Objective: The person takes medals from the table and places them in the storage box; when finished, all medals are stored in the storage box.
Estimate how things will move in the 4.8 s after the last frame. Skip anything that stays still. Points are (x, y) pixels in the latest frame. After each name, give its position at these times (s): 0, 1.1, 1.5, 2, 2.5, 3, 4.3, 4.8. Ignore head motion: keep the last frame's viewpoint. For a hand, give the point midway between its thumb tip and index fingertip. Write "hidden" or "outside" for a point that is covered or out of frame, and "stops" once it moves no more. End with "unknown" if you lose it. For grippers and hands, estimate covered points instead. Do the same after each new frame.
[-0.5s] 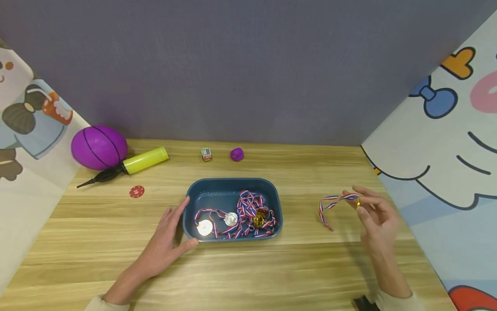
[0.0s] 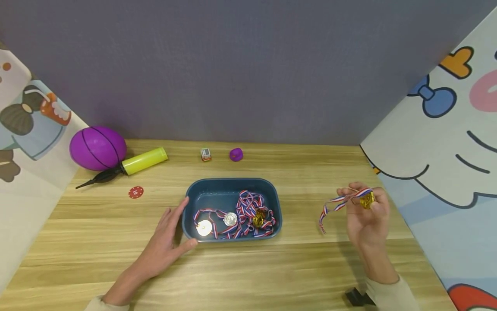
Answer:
gold medal with striped ribbon: (367, 200) (312, 187) (307, 180) (294, 169) (270, 164) (241, 187) (241, 212) (230, 220)
right hand: (368, 202) (314, 189) (308, 180) (296, 169) (270, 164) (241, 189) (239, 216) (248, 202)

